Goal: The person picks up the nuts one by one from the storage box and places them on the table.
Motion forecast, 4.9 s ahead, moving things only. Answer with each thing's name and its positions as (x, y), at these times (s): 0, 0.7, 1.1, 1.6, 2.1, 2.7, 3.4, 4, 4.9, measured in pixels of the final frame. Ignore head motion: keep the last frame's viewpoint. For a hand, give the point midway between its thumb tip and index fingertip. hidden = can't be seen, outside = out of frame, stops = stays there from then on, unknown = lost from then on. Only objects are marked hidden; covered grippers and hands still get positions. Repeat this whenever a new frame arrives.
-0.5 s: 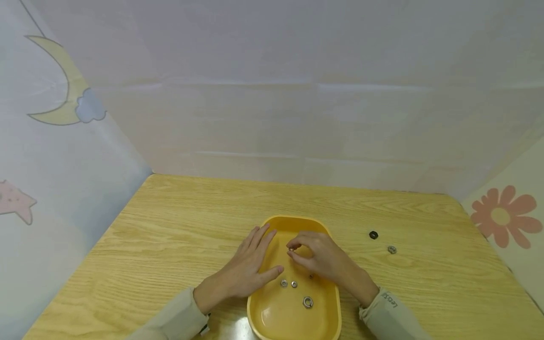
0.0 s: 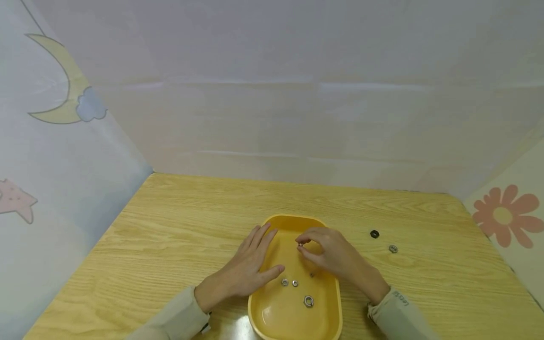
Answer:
small silver nut: (300, 246) (315, 238) (326, 231) (344, 227) (354, 225) (369, 225) (384, 224) (393, 226) (404, 229)
right hand: (304, 248) (319, 241) (331, 235) (348, 230) (360, 229) (375, 228) (388, 227) (398, 228) (410, 232)

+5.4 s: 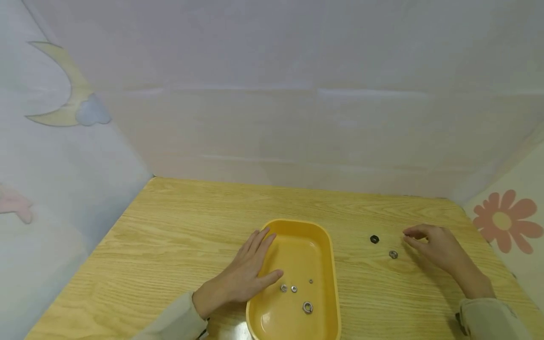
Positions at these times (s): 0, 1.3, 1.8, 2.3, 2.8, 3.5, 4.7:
right hand: (410, 238) (406, 242) (392, 235) (374, 241) (363, 247) (347, 256) (321, 274)

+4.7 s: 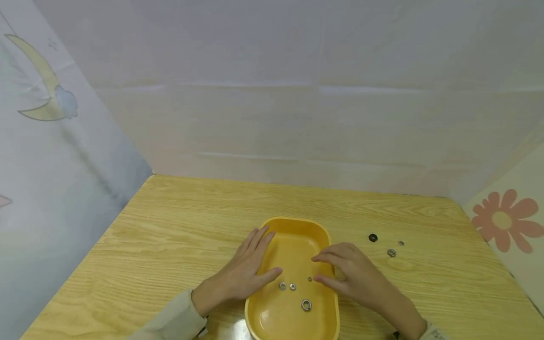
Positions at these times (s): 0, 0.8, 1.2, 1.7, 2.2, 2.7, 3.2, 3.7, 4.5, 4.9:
large silver hex nut: (306, 305) (306, 305) (306, 305) (306, 305) (306, 305) (307, 305) (307, 304) (305, 304) (301, 290) (302, 287)
right hand: (320, 272) (312, 287) (309, 294) (307, 304) (310, 310) (312, 311) (313, 310) (312, 308) (309, 296) (308, 292)

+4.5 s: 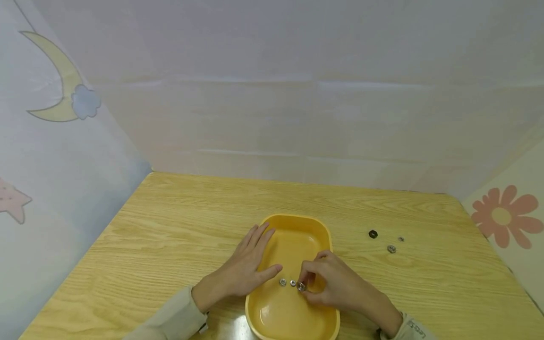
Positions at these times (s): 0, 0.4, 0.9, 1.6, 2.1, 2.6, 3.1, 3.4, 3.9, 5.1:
large silver hex nut: (301, 286) (302, 284) (302, 281) (310, 267) (325, 248) (335, 235) (342, 227) (347, 225) (356, 220) (380, 223)
right hand: (309, 292) (307, 289) (305, 288) (314, 272) (327, 252) (339, 239) (347, 231) (352, 227) (360, 223) (382, 225)

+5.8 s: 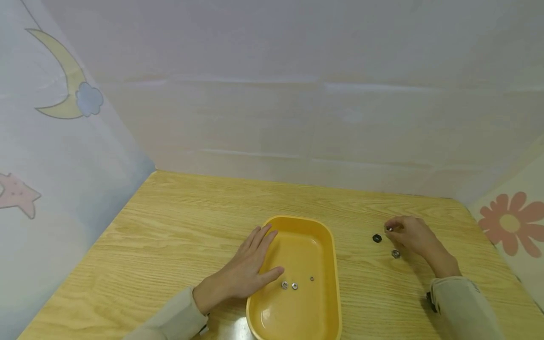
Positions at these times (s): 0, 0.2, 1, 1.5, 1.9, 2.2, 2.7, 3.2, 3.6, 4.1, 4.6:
right hand: (392, 233) (392, 233) (365, 233) (342, 250) (334, 256) (325, 262) (317, 273) (314, 276) (315, 282) (317, 284) (319, 288)

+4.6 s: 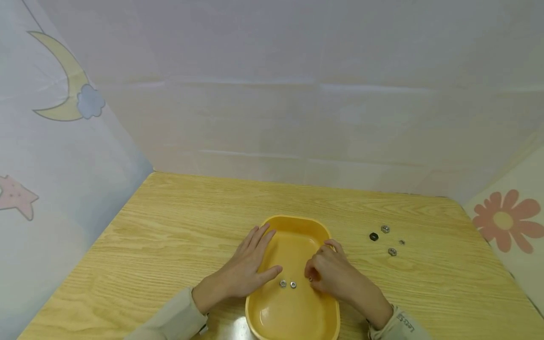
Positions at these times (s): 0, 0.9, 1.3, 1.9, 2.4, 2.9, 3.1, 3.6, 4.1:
tiny silver nut: (310, 278) hidden hidden hidden hidden (300, 272) (301, 268) (316, 257) (332, 252)
right hand: (317, 286) (324, 288) (323, 286) (311, 287) (316, 287) (305, 276) (305, 272) (321, 261) (337, 255)

